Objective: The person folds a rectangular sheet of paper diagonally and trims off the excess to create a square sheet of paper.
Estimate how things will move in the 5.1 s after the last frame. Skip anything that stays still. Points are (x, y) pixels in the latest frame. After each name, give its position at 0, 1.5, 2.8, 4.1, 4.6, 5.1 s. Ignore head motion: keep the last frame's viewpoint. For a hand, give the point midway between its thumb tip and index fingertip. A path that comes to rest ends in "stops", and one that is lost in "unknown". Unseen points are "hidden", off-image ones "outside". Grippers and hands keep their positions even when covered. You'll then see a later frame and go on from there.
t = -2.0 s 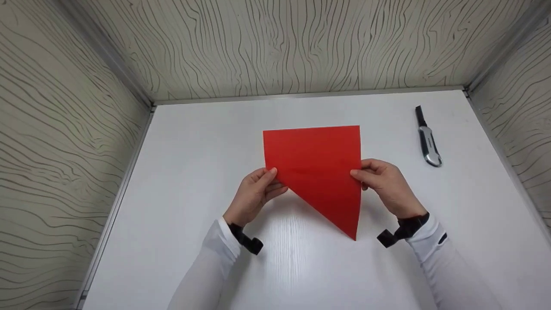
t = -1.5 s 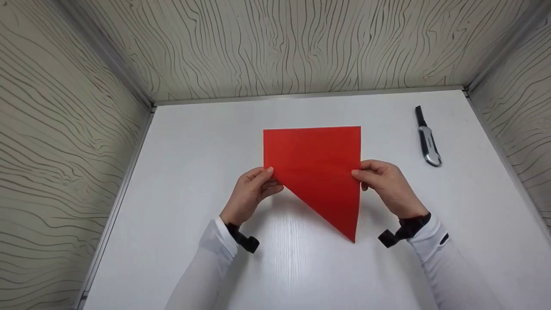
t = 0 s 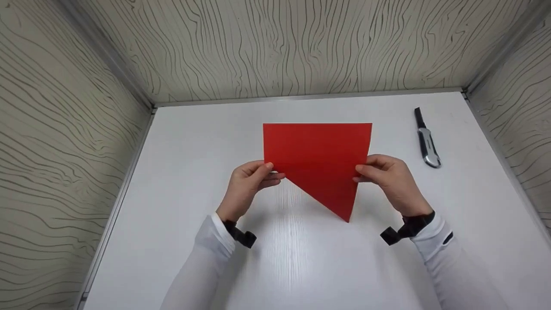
red sheet of paper: (320, 162) (324, 175) (330, 185) (328, 196) stops
left hand: (282, 174) (278, 177) (270, 162) (271, 181) (280, 179) (282, 184)

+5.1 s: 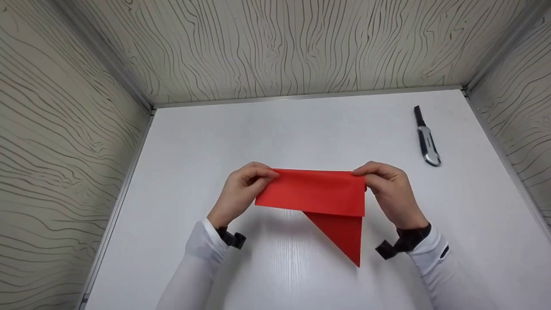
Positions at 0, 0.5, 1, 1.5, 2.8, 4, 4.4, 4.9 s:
red sheet of paper: (323, 198) (320, 195) (318, 191) (317, 190) (312, 201) (311, 202) (311, 202) (306, 201)
left hand: (280, 184) (280, 181) (278, 177) (282, 179) (303, 195) unknown
right hand: (363, 180) (363, 177) (357, 172) (355, 172) (333, 179) (334, 182) (334, 183) (325, 182)

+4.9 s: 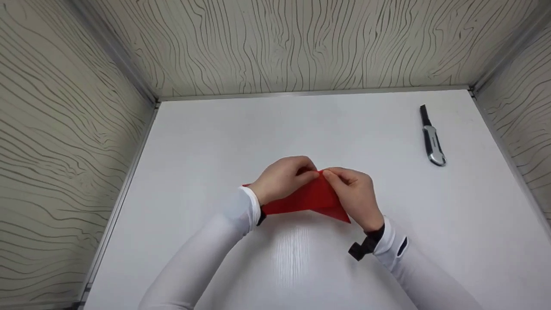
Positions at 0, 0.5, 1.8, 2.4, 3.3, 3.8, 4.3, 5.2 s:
red sheet of paper: (310, 197) (309, 195) (312, 194) (310, 195) (314, 193) (314, 191) (315, 190) (314, 185)
left hand: (322, 183) (325, 183) (319, 185) (317, 187) (313, 185) (309, 186) (308, 186) (305, 184)
right hand: (329, 179) (329, 180) (333, 179) (333, 180) (335, 179) (337, 179) (338, 178) (345, 175)

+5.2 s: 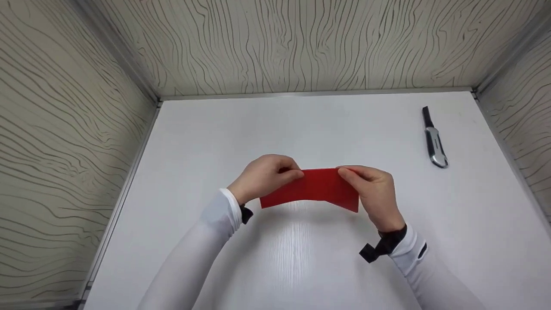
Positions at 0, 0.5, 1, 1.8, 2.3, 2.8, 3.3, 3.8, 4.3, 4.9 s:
red sheet of paper: (316, 186) (320, 182) (323, 179) (328, 185) (329, 185) (317, 190) (315, 190) (319, 180) (324, 182) (316, 180)
left hand: (306, 185) (306, 183) (301, 180) (294, 176) (291, 179) (319, 186) (322, 191) (296, 182) (285, 181) (296, 170)
right hand: (347, 176) (354, 174) (360, 173) (364, 172) (366, 174) (339, 183) (332, 188) (355, 181) (365, 178) (350, 181)

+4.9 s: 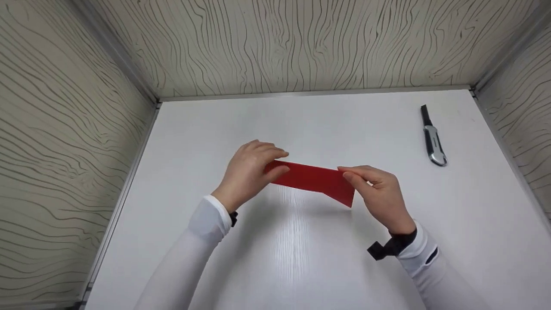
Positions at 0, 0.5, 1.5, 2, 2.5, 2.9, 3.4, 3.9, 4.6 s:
left hand: (295, 170) (323, 182) (330, 185) (326, 185) (326, 187) (320, 185) (313, 183) (306, 182) (295, 178)
right hand: (349, 181) (331, 184) (336, 186) (339, 187) (333, 186) (335, 186) (342, 184) (343, 183) (350, 179)

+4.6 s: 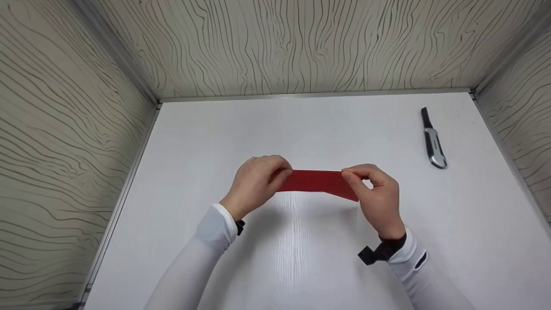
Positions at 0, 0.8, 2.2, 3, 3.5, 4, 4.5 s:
red sheet of paper: (318, 181) (322, 177) (320, 196) (315, 211) (315, 210) stops
left hand: (296, 180) (285, 175) (274, 175) (275, 192) (319, 217) stops
right hand: (351, 181) (367, 176) (356, 184) (344, 199) (344, 197) (341, 203) (336, 207)

